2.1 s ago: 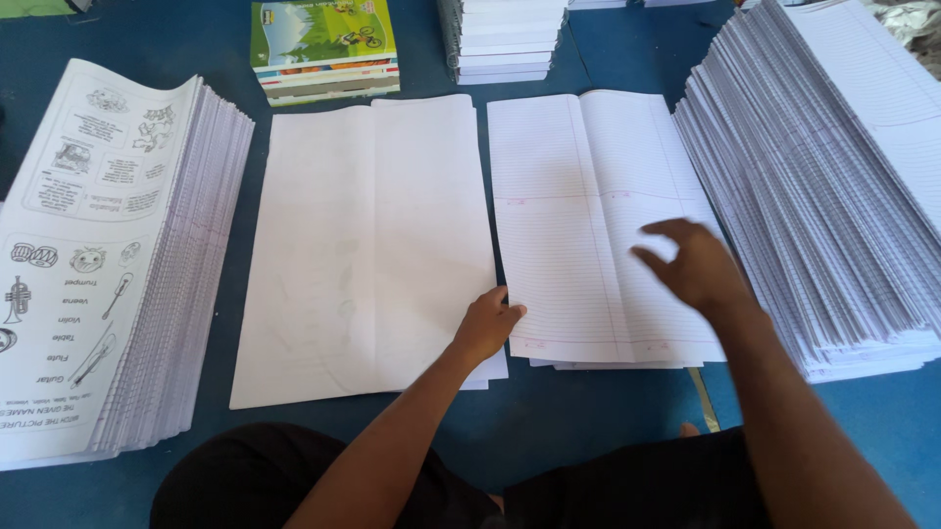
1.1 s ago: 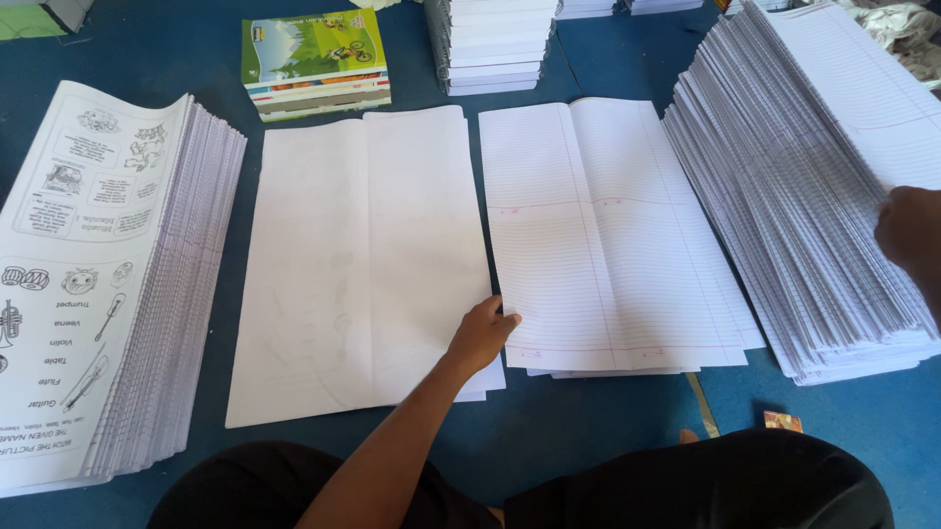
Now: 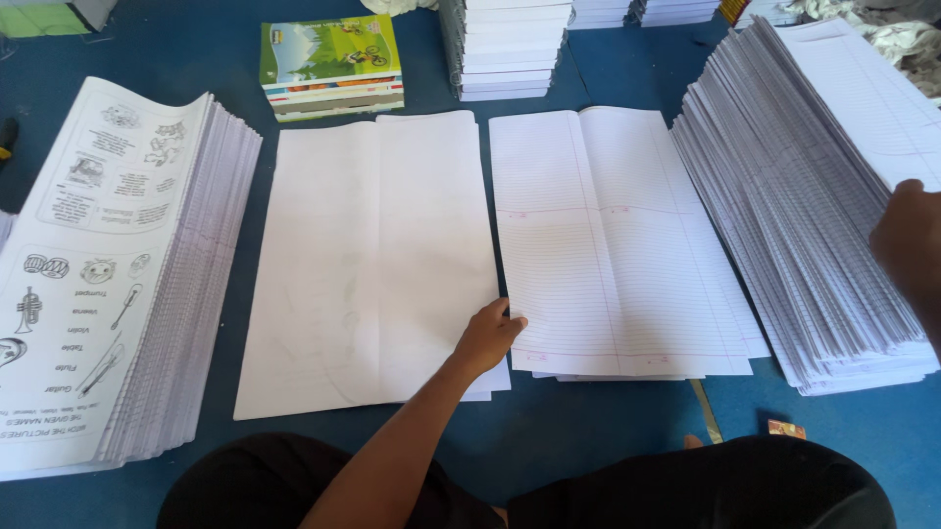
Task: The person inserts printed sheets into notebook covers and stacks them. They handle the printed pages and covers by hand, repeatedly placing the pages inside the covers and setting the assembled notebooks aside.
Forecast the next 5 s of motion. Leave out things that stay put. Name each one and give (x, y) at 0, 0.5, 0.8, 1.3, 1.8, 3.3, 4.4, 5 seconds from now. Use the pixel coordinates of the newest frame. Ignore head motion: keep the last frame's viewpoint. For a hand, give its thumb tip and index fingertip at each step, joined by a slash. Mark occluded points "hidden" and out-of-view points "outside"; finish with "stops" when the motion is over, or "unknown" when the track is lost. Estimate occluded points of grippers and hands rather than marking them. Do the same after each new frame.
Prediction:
folded bundle of ruled pages: (879, 125) (870, 113) (803, 151) (666, 199) (642, 238) (637, 254) hidden hidden
large ruled sheet: (607, 240) (607, 241) (597, 242) (567, 251) (564, 247) (569, 252) (633, 253) (630, 250)
left hand: (524, 320)/(518, 313) (521, 318)/(517, 303) (502, 304)/(496, 272) (482, 304)/(476, 267) (482, 307)/(477, 273) (522, 298)/(518, 266) (579, 319)/(580, 310) (561, 325)/(557, 312)
right hand: (878, 214)/(889, 211) (890, 146)/(903, 129) (832, 124)/(861, 94) (699, 221)/(711, 212) (673, 251)/(683, 244) (672, 289)/(693, 257) (708, 249)/(685, 278) (676, 292)/(691, 278)

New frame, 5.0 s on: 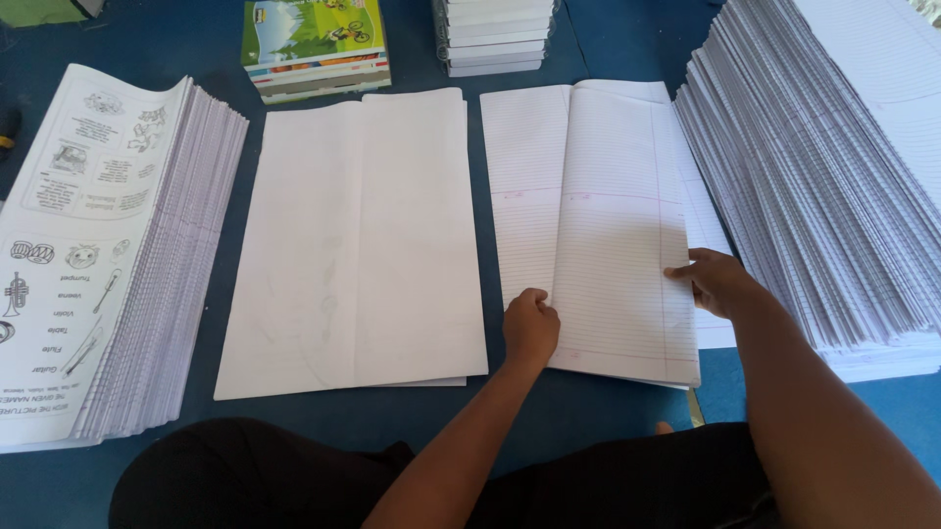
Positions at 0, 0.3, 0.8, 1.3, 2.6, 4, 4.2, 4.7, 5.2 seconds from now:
large ruled sheet: (620, 229) (619, 229) (617, 226) (614, 223) (532, 200) (432, 236) (433, 241) (437, 245) (432, 235)
illustrated printed cover sheet: (357, 240) (357, 240) (357, 240) (357, 240) (357, 240) (339, 244) stops
left hand: (547, 308)/(543, 294) (548, 308)/(540, 299) (566, 311)/(563, 308) (566, 313)/(561, 309) (338, 274)/(340, 275) (227, 319)/(207, 310) (222, 313)/(202, 308) (234, 297)/(230, 311) (247, 298)/(237, 309)
right hand: (668, 273)/(687, 258) (666, 267)/(675, 259) (658, 265)/(665, 263) (658, 255)/(673, 268) (566, 238)/(573, 230) (472, 272)/(479, 265) (472, 272)/(480, 266) (475, 276)/(482, 269) (470, 268)/(477, 259)

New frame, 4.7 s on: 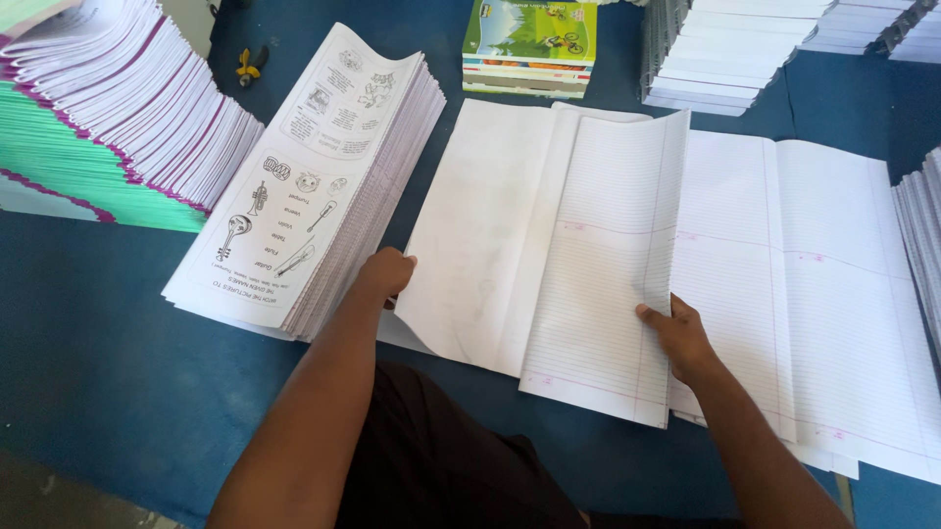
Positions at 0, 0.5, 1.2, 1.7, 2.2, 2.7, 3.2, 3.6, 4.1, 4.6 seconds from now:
large ruled sheet: (606, 264) (607, 254) (593, 244) (624, 244) (625, 354) hidden hidden hidden hidden hidden
illustrated printed cover sheet: (512, 241) (512, 238) (511, 233) (560, 226) (595, 240) (586, 248) (586, 248) (592, 244) (598, 231) (601, 247)
left hand: (414, 258)/(403, 269) (429, 263)/(414, 269) (496, 246)/(491, 255) (581, 294)/(559, 301) (617, 311)/(607, 316) (601, 278)/(598, 301) (522, 274)/(520, 283) (537, 268)/(535, 274) (545, 261)/(551, 268) (552, 284)/(547, 276)
right hand: (641, 307)/(644, 301) (641, 298)/(644, 290) (625, 286)/(628, 282) (622, 290)/(624, 286) (627, 290)/(625, 286) (620, 286)/(615, 288) (625, 287)/(622, 289) (633, 280)/(628, 281) (655, 260)/(649, 275) (634, 293)/(640, 282)

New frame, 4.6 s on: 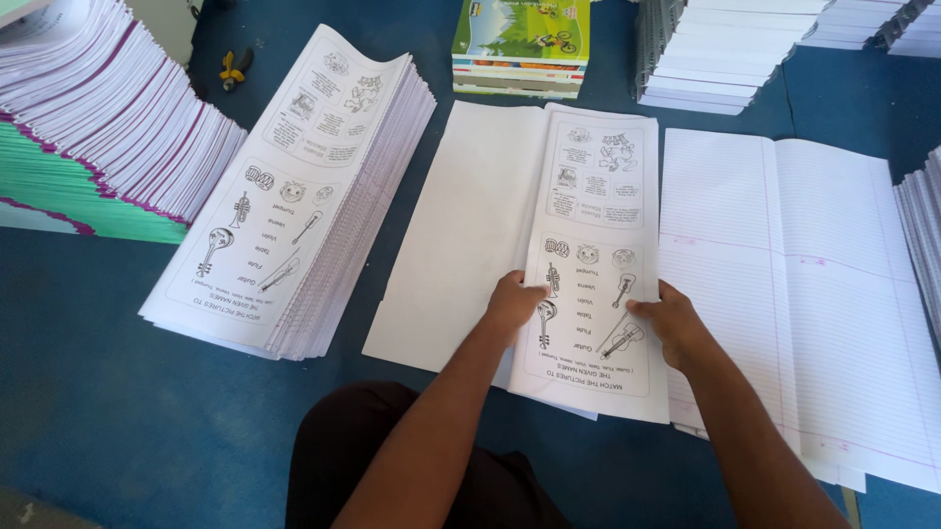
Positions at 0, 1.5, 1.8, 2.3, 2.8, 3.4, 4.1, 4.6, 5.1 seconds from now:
illustrated printed cover sheet: (595, 253) (682, 130) (669, 133) (680, 138) (677, 133) (676, 133) (604, 106) (445, 110) (301, 157)
left hand: (546, 292)/(541, 283) (559, 217)/(567, 206) (543, 223)/(543, 203) (561, 230)/(575, 224) (550, 246)/(551, 241) (550, 247)/(552, 245) (505, 202)/(508, 201) (358, 157)/(356, 164) (214, 181)/(213, 186)
right hand: (630, 302)/(636, 289) (717, 221)/(735, 184) (699, 231)/(714, 194) (701, 230)/(706, 206) (683, 247)/(683, 228) (674, 255)/(679, 228) (633, 244)/(632, 242) (471, 208)/(470, 203) (306, 227)/(318, 223)

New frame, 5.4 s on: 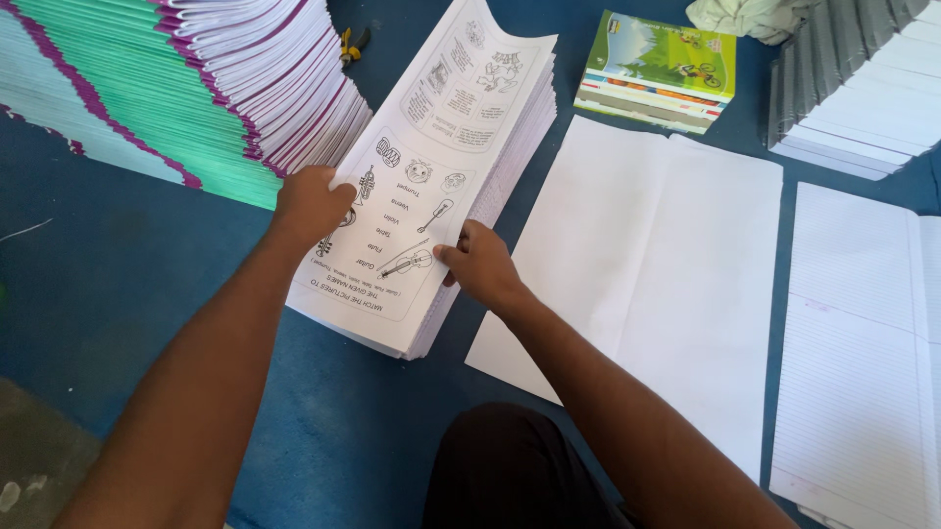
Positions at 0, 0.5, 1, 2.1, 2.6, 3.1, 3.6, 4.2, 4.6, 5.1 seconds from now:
illustrated printed cover sheet: (422, 173) (424, 180) (421, 182) (429, 191) stops
large ruled sheet: (909, 360) (909, 360) (909, 360) (909, 360) (909, 360) (909, 360) (913, 382) (907, 378) stops
left hand: (349, 190)/(339, 193) (353, 198)/(338, 192) (351, 207)/(336, 185) (687, 350)/(682, 319) (696, 405)/(691, 375) (690, 406)/(686, 381) (692, 406)/(687, 382) (694, 406)/(687, 383) (704, 404)/(693, 383) (714, 405)/(702, 389)
right hand: (436, 248)/(446, 244) (431, 248)/(453, 243) (437, 243)/(472, 223) (762, 384)/(769, 368) (799, 509)/(825, 449) (809, 517)/(813, 483) (811, 482)/(819, 479) (835, 469)/(840, 478) (860, 471)/(863, 480) (853, 467)/(884, 495)

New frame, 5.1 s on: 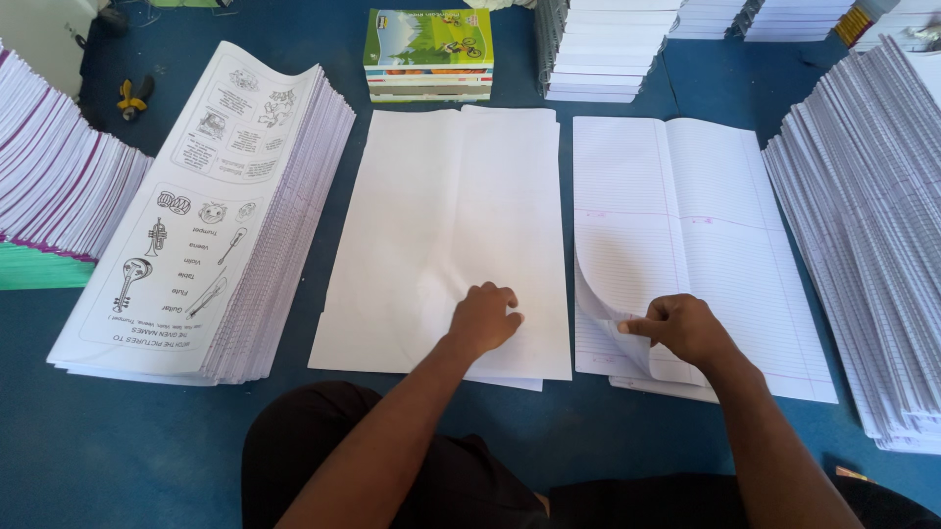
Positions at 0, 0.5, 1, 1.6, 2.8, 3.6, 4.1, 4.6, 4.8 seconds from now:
large ruled sheet: (682, 250) (684, 250) (686, 248) (686, 250) (687, 248) (649, 248) (635, 243) stops
folded bundle of ruled pages: hidden hidden outside outside outside (769, 206) (733, 248) (731, 252) (730, 255)
left hand: (518, 318)/(511, 307) (580, 323)/(582, 328) (597, 317)/(586, 332) (597, 321)/(585, 337) (594, 316)/(585, 331) (565, 288)/(548, 298) (562, 285)/(549, 297) (575, 284)/(561, 296) (609, 282)/(603, 292)
right hand: (623, 329)/(652, 342) (626, 333)/(638, 338) (620, 320)/(637, 326) (907, 272)/outside outside (800, 214)/(826, 207) (759, 260)/(769, 256) (756, 267)/(773, 260) (758, 273)/(774, 268)

